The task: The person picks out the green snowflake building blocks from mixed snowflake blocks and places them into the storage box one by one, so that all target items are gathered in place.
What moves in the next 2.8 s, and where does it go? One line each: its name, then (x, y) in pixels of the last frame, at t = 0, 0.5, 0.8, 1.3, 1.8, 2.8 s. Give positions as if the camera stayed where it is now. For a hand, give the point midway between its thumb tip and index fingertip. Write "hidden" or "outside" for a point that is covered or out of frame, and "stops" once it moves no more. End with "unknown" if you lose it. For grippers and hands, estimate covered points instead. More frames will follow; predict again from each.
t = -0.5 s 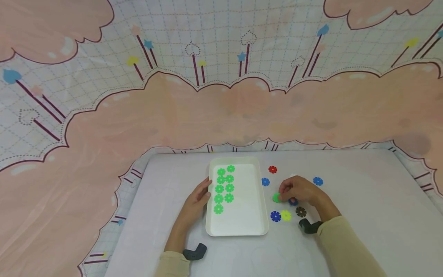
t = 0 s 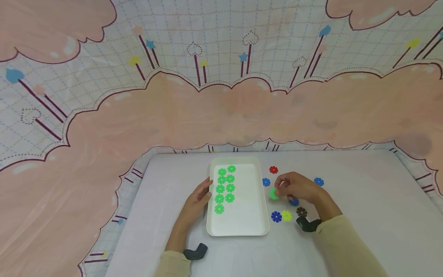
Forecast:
green snowflake block: (274, 194) (253, 194) (244, 195) (236, 200) (230, 206) (229, 209)
right hand: (269, 192) (249, 192) (241, 194) (234, 199) (228, 204) (228, 206)

